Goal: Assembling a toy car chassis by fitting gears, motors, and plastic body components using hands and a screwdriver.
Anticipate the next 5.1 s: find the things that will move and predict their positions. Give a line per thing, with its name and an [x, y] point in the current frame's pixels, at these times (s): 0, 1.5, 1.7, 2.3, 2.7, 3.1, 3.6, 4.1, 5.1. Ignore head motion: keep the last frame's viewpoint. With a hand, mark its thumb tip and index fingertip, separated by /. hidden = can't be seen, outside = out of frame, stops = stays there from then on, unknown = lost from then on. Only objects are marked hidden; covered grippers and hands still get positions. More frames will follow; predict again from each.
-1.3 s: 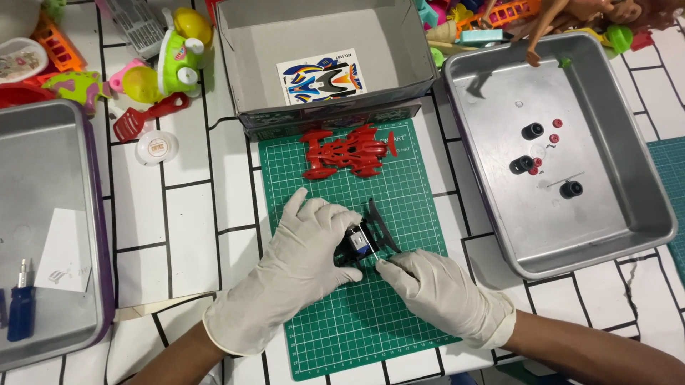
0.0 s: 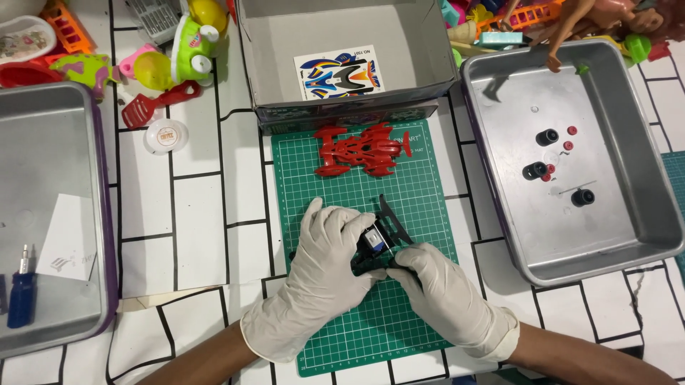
black toy car chassis: [364, 244] [363, 239] [365, 239] [361, 245] [364, 250] [363, 254] [364, 258] [364, 256] [364, 251]
black wheel with metal axle: [392, 267] [387, 253] [387, 251] [375, 270] [373, 277] stops
black toy wheel: [582, 198] [582, 198] [582, 198] [588, 199] [587, 184] [542, 193] [404, 216] [388, 219] [384, 221]
left hand: [387, 275]/[371, 213] [380, 275]/[364, 196] [404, 286]/[355, 195] [379, 281]/[368, 208] [374, 270]/[379, 215] [369, 278]/[380, 223] [370, 279]/[382, 222] [368, 281]/[382, 222] [372, 272]/[379, 222]
right hand: [396, 270]/[400, 262] [383, 271]/[404, 250] [410, 251]/[422, 237] [595, 205]/[596, 193] [593, 199]/[586, 177] [544, 196]/[535, 185] [415, 209]/[400, 200] [396, 216]/[385, 209] [385, 227]/[382, 210]

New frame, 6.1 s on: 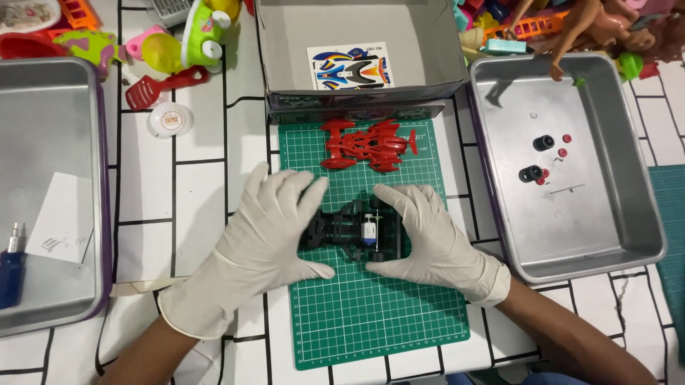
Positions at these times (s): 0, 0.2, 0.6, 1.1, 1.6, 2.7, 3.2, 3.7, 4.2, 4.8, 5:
black toy wheel: [530, 173] [530, 173] [530, 173] [530, 173] [530, 173] [530, 173] [546, 161] [380, 251] [364, 241] stops
thin metal axle rod: [567, 189] [567, 189] [567, 189] [567, 189] hidden hidden hidden hidden [378, 254] [375, 251] [374, 250]
left hand: [332, 282]/[321, 177] [334, 258]/[318, 200] [331, 255]/[320, 203] [307, 281]/[307, 184] [302, 272]/[303, 190] [312, 258]/[312, 194] [309, 254]/[304, 186] [385, 260]/[388, 237] [374, 258]/[357, 234] [373, 263]/[362, 231] [374, 259]/[363, 232]
right hand: [370, 269]/[378, 188] [370, 266]/[370, 197] [365, 265]/[367, 201] [410, 306]/[421, 189] [589, 183]/[577, 170] [622, 182]/[599, 169] [539, 171]/[545, 158] [389, 255]/[377, 231] [388, 257]/[385, 243] [403, 257]/[385, 244] [397, 259]/[385, 243]

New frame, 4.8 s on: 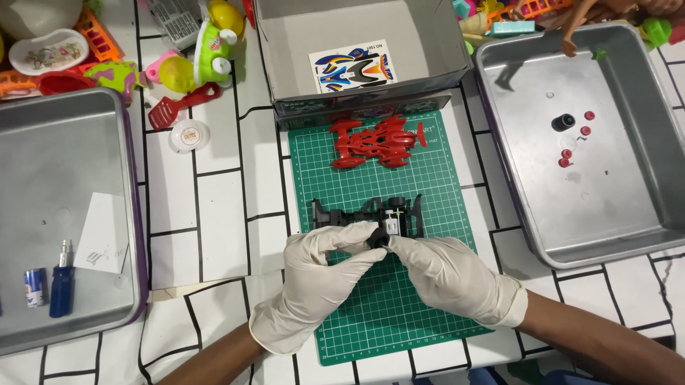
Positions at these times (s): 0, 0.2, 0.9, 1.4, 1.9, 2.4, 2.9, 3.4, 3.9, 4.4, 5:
black toy car chassis: [366, 218] [366, 218] [366, 218] [366, 218] [366, 218] [378, 238] [367, 244] [366, 243] [356, 231] [369, 256] [380, 269]
black wheel with metal axle: hidden hidden hidden hidden hidden [412, 264] hidden hidden hidden [409, 295] [433, 302]
black toy wheel: [397, 202] [397, 202] [397, 202] [397, 202] [397, 202] [411, 215] hidden hidden hidden hidden hidden
black toy wheel: [378, 238] [378, 235] [384, 240] [387, 233] [407, 241] [433, 175] [363, 209] [360, 214] [344, 205] [344, 206] [340, 230]
thin metal axle rod: [387, 246] [388, 245] [392, 241] [404, 259] [422, 285] [437, 208] [344, 250] [341, 242] [339, 223] hidden hidden
left hand: [385, 258]/[371, 227] [385, 253]/[373, 228] [387, 242]/[375, 230] [390, 239]/[382, 228] [398, 235]/[414, 222] [363, 246]/[321, 207] [372, 256]/[340, 246] [367, 254]/[339, 244] [355, 246]/[323, 220] [350, 267]/[344, 225] [361, 276]/[344, 249]
right hand: [417, 250]/[396, 238] [412, 253]/[397, 238] [415, 262]/[395, 232] [413, 255]/[395, 225] [407, 256]/[390, 228] [428, 187]/[431, 162] [367, 218]/[360, 198] [366, 222]/[356, 211] [364, 245]/[338, 193] [358, 235]/[341, 204] [345, 226]/[339, 226]

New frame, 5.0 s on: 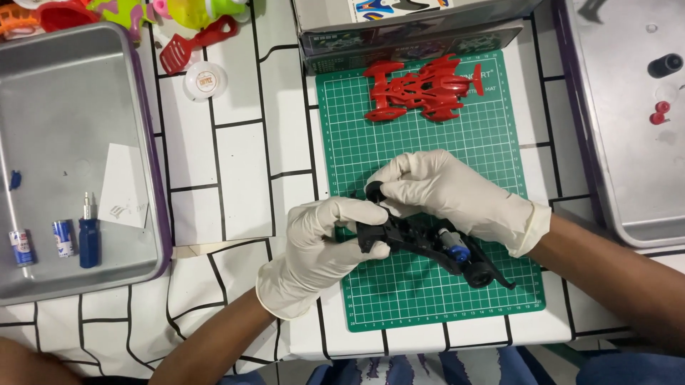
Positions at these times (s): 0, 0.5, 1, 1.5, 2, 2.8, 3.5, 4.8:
black toy car chassis: [420, 237] [420, 238] [419, 238] [404, 219] [388, 203] [402, 183] [408, 190] [408, 191]
black wheel with metal axle: [478, 276] [478, 278] [474, 283] [433, 274] [439, 226] [450, 150] hidden hidden
black toy wheel: [376, 191] [374, 199] [379, 200] [384, 173] [375, 187] [360, 208] hidden [370, 214]
black toy wheel: [665, 65] [665, 65] [665, 65] [665, 65] [667, 52] [672, 20] [387, 141] [379, 150]
left hand: [400, 245]/[382, 213] [394, 246]/[377, 216] [394, 245]/[378, 214] [376, 211]/[368, 150] [349, 188]/[351, 171] [363, 180]/[372, 181] [379, 195]/[381, 186] [385, 200]/[378, 188]
right hand: [381, 187]/[374, 187] [375, 193]/[376, 197] [381, 195]/[379, 199] [393, 183]/[382, 157] outside/[669, 61] [667, 44]/outside [397, 156]/[380, 124] [386, 162]/[370, 136]

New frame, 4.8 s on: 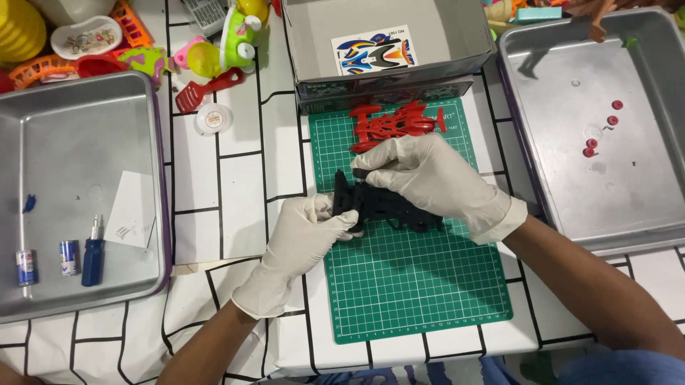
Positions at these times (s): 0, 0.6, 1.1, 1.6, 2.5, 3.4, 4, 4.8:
black toy car chassis: [385, 206] [381, 207] [383, 207] [384, 208] [384, 206] [366, 199] stops
left hand: [366, 215]/[361, 206] [357, 213]/[352, 202] [362, 215]/[354, 204] [367, 211]/[361, 201] [360, 213]/[356, 206] [360, 207]/[359, 196] [348, 212]/[346, 214] [351, 207]/[335, 225]
right hand: [366, 182]/[353, 161] [369, 186]/[352, 168] [371, 184]/[350, 170] [369, 183]/[351, 169] [364, 179]/[355, 163] [357, 239]/[341, 155] [352, 221]/[340, 155] [352, 220]/[342, 159]

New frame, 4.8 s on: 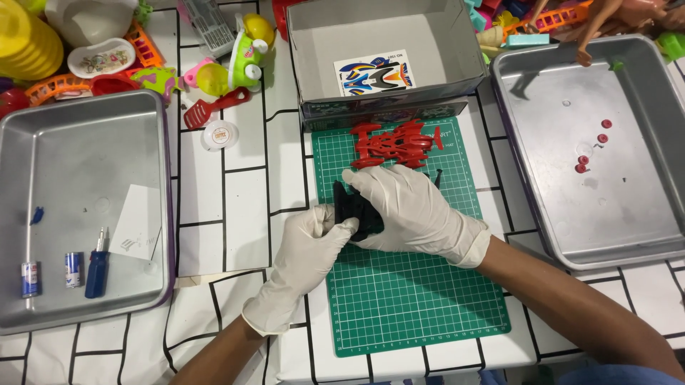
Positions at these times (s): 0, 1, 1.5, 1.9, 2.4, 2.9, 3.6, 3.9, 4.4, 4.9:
black toy car chassis: [366, 214] [398, 217] [389, 216] [390, 226] [379, 226] [396, 229] [387, 228] stops
red toy car body shell: [394, 144] [394, 144] [394, 144] [394, 144] [395, 146] [414, 190] [396, 220] [391, 216] [394, 217] [389, 220]
black wheel with metal axle: hidden [436, 220] [434, 216] [429, 237] [418, 243] [434, 241] hidden hidden hidden hidden
black toy wheel: hidden [379, 246] [377, 249] [367, 259] [355, 251] [373, 247] hidden hidden hidden hidden
left hand: [353, 220]/[337, 237] [358, 242]/[372, 219] [324, 230]/[359, 193] [374, 271]/[362, 195] [349, 279]/[338, 181] [369, 273]/[348, 188] [371, 265]/[345, 187] [369, 263]/[346, 187] [372, 259]/[350, 189] [367, 262]/[352, 191]
right hand: [354, 232]/[344, 173] [466, 196]/[491, 103] [578, 127]/[577, 94] [470, 153]/[468, 111] [433, 156]/[423, 124] [462, 176]/[441, 160] [425, 202]/[437, 202] [438, 214]/[416, 197] [426, 242]/[408, 201] [424, 249]/[402, 214]

